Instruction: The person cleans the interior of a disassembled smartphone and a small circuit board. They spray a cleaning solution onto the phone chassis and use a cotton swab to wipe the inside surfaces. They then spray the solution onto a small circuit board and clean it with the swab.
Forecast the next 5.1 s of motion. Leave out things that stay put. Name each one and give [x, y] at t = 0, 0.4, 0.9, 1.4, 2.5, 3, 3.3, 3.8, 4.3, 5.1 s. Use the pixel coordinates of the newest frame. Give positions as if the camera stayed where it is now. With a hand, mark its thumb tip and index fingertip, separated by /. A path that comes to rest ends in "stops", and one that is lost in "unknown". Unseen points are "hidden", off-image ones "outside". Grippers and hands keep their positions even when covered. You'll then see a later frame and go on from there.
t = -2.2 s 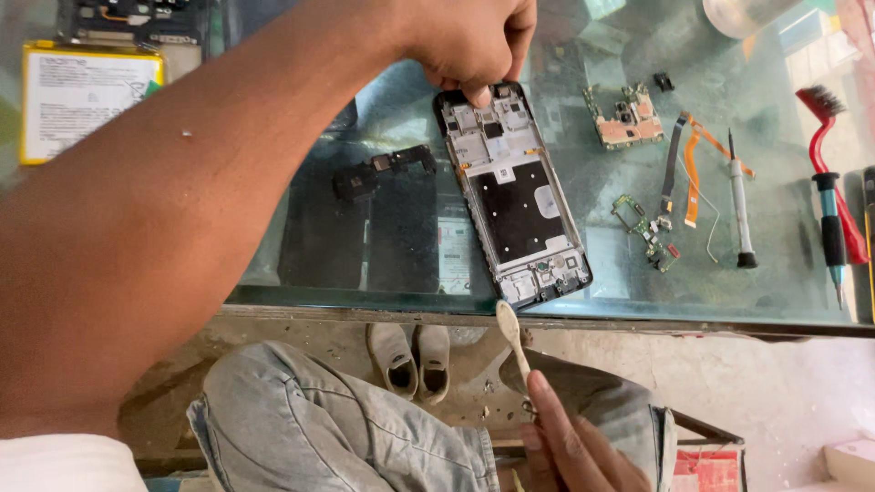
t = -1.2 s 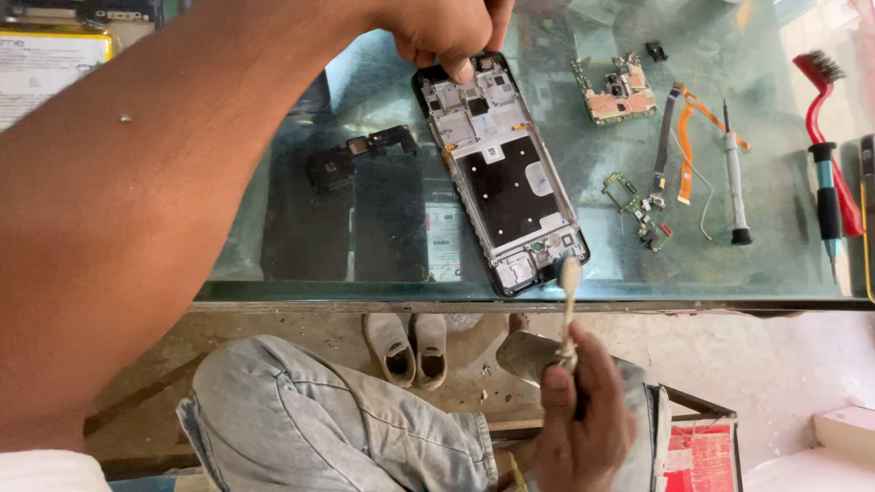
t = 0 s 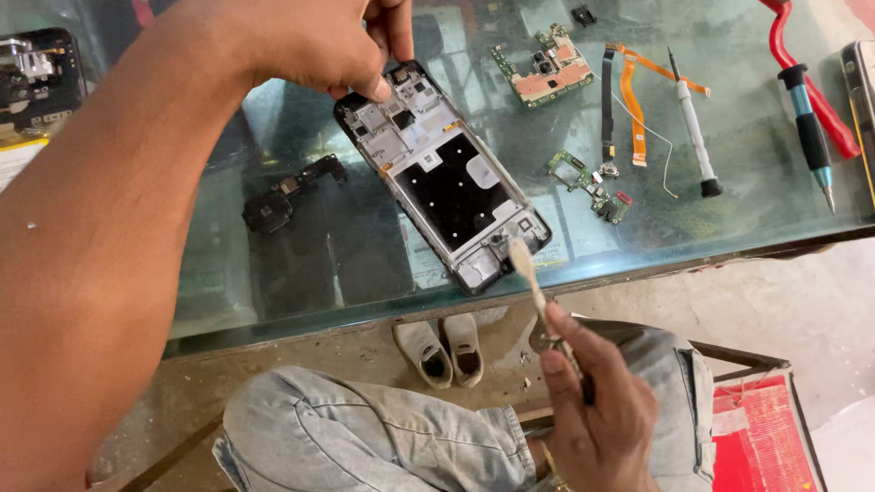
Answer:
smartphone chassis with silver interior: [443, 178] [426, 195] [425, 198] [420, 195] [428, 193] [430, 187] [431, 188] [427, 188] stops
white toothbrush: [551, 336] [547, 351] [569, 335] [559, 324] [513, 228] [461, 149] [476, 170] [487, 187] [544, 287] [521, 260]
left hand: [385, 95]/[394, 59] [385, 107]/[398, 73] [395, 132]/[394, 73] [394, 134]/[390, 72] [400, 127]/[389, 70] [405, 122]/[393, 65] [401, 123]/[390, 62] stops
right hand: [543, 359]/[551, 318] [553, 374]/[557, 328] [570, 361]/[574, 305] [560, 353]/[550, 288] [526, 256]/[512, 205] [471, 161]/[461, 125] [494, 190]/[479, 148] [511, 222]/[490, 173] [567, 332]/[529, 250] [549, 318]/[529, 246]

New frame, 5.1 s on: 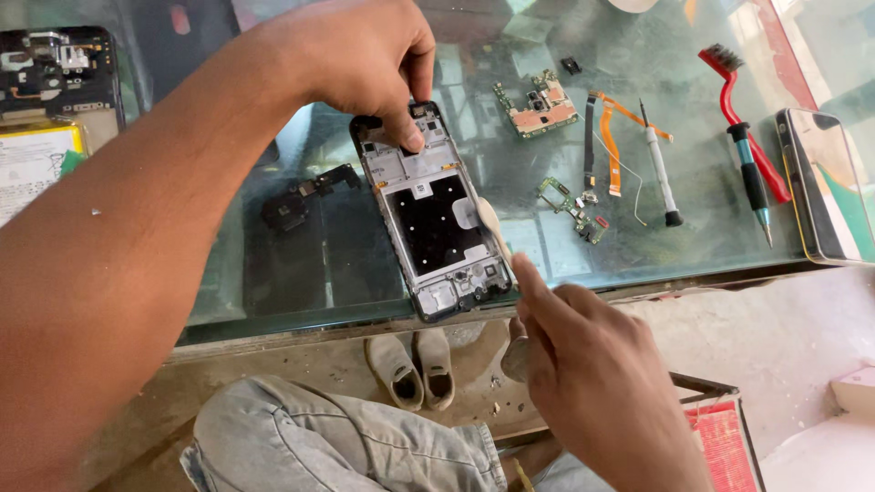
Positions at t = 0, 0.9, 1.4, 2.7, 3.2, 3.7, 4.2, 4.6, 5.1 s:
smartphone chassis with silver interior: [431, 212] [433, 206] [429, 209] [432, 217] [433, 213] [436, 208] [444, 198] [450, 197] [450, 194]
white toothbrush: [518, 284] [490, 371] [543, 342] [510, 356] [482, 359] [455, 369] [463, 362] [464, 353] [506, 376]
left hand: [410, 149]/[409, 95] [416, 146]/[411, 93] [411, 151]/[409, 98] [417, 151]/[417, 105] [418, 145]/[416, 97] [420, 145]/[413, 98] [427, 142]/[412, 98] [430, 141]/[405, 111] [427, 136]/[400, 111]
right hand: [541, 341]/[526, 272] [513, 400]/[510, 344] [533, 379]/[534, 328] [481, 372]/[495, 345] [465, 370]/[468, 349] [456, 375]/[466, 345] [486, 405]/[469, 357] [497, 401]/[468, 340] [509, 397]/[499, 348]

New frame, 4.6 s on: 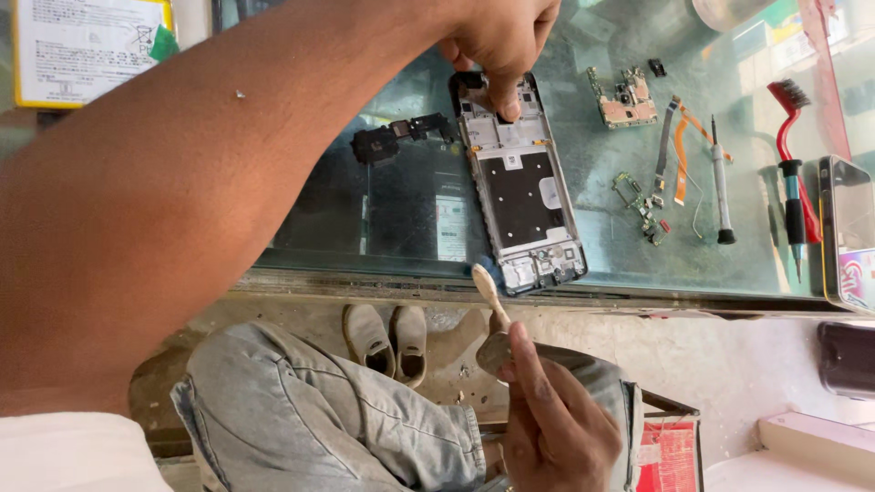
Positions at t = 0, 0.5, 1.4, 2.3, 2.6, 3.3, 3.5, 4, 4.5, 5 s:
smartphone chassis with silver interior: [518, 183] [520, 180] [525, 185] [523, 170] [521, 181] [514, 181] [520, 178] [501, 196] stops
white toothbrush: [511, 342] [548, 373] [562, 331] [480, 152] [532, 238] [523, 201] [495, 181] [772, 361] [770, 238] [776, 227]
left hand: [516, 121]/[499, 84] [516, 115]/[496, 82] [516, 115]/[499, 75] [514, 118]/[496, 80] [514, 115]/[503, 71] [502, 93]/[507, 67] [501, 90]/[512, 61] [490, 100]/[506, 68] [484, 110]/[494, 78] [485, 110]/[493, 77]
right hand: [531, 396]/[524, 329] [543, 394]/[551, 344] [568, 368]/[553, 292] [506, 237]/[507, 160] [528, 257]/[515, 183] [520, 228]/[507, 152] [513, 250]/[508, 186] [759, 379]/[785, 340] [766, 251]/[783, 240] [799, 242]/[799, 237]

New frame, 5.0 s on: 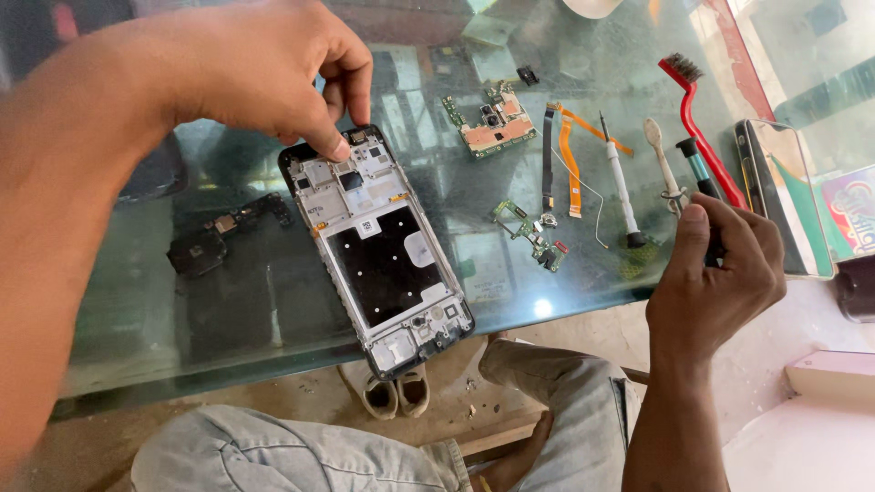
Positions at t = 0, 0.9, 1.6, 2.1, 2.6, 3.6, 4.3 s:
smartphone chassis with silver interior: [376, 251] [262, 323] stops
white toothbrush: [674, 195] [683, 196] [691, 209] [668, 195] stops
small green circuit board: [529, 234] [529, 234] [526, 253] [444, 281] [359, 234] [416, 283] [410, 291]
clear spray bottle: [592, 7] [592, 7] [592, 7] [592, 7] [558, 129] [469, 444] [474, 442]
left hand: [338, 161]/[342, 123] [347, 115]/[357, 92] [500, 259]/[500, 221] [421, 303]/[388, 293] [338, 270]/[336, 228] [397, 324]/[397, 262] [383, 309]/[382, 285]
right hand: [699, 206]/[700, 200] [697, 234]/[686, 213] [692, 247]/[688, 228] [677, 205]/[820, 147] unknown

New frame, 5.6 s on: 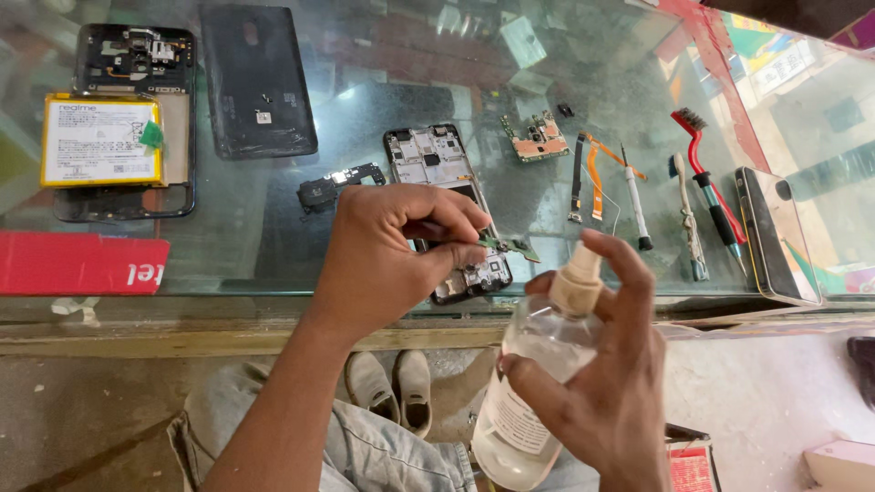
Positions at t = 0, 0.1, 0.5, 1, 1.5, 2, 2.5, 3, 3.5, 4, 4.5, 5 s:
white toothbrush: [688, 219] [688, 219] [688, 219] [688, 219] [715, 237] [524, 284] [496, 289] [523, 285] [504, 297] [533, 292] [523, 289] [495, 298]
small green circuit board: [503, 245] [492, 219] [485, 207] [481, 204] [459, 211] [466, 213] [475, 212] [468, 216] [475, 218] [477, 229] [471, 228] [483, 222]
clear spray bottle: [536, 380] [620, 369] [697, 71] [673, 26] [651, 67] stops
left hand: [481, 247]/[472, 237] [471, 231]/[458, 224] [459, 218]/[478, 186] [456, 215]/[479, 186] [445, 217]/[460, 194] [438, 217]/[462, 190] [440, 217]/[470, 187] [440, 221]/[465, 182] [440, 223]/[465, 189] [444, 225]/[466, 195] [441, 228]/[465, 197] [439, 227]/[465, 189]
right hand: [517, 353]/[599, 235] [574, 340]/[680, 236] [716, 51]/outside [769, 4]/outside [717, 232]/[718, 222] [520, 298]/[535, 258] [492, 301]/[508, 267] [515, 295]/[532, 265] [504, 302]/[518, 271] [524, 301]/[543, 272] [519, 302]/[538, 271] [488, 315]/[505, 280]

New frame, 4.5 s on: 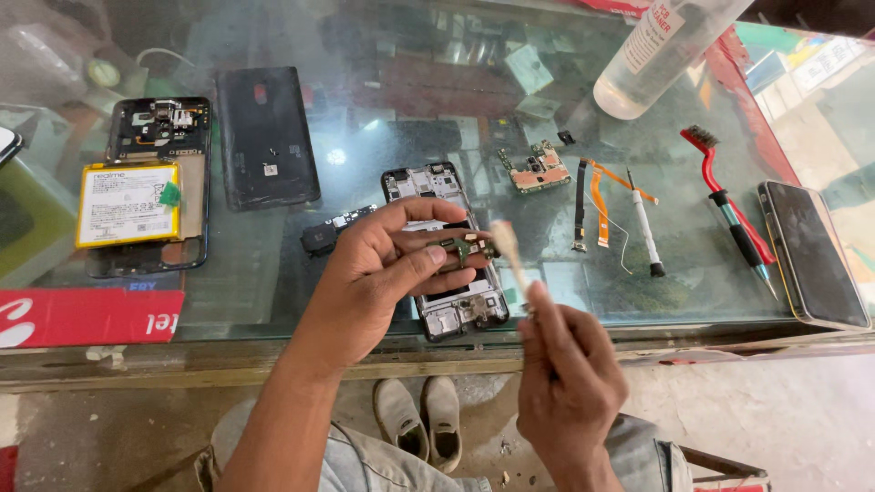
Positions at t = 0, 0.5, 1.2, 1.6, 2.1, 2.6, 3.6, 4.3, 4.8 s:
white toothbrush: [529, 303] [495, 314] [493, 308] [499, 301] [469, 312] [491, 309] [566, 306] [576, 291] [509, 279]
small green circuit board: [468, 246] [478, 238] [479, 230] [476, 232] [476, 228] [473, 227] [477, 230] [465, 221] [466, 219]
left hand: [438, 248]/[460, 216] [434, 248]/[458, 208] [435, 240]/[443, 193] [434, 240]/[442, 191] [434, 237]/[441, 189] [432, 232]/[438, 183] [428, 235]/[433, 185] [427, 233]/[463, 206] [428, 230]/[464, 197]
right hand: [528, 317]/[543, 284] [497, 332]/[509, 296] [498, 320]/[510, 284] [507, 315]/[517, 278] [480, 329]/[486, 290] [504, 323]/[518, 288] [578, 308]/[594, 274] [581, 292]/[582, 255] [529, 299]/[535, 261]

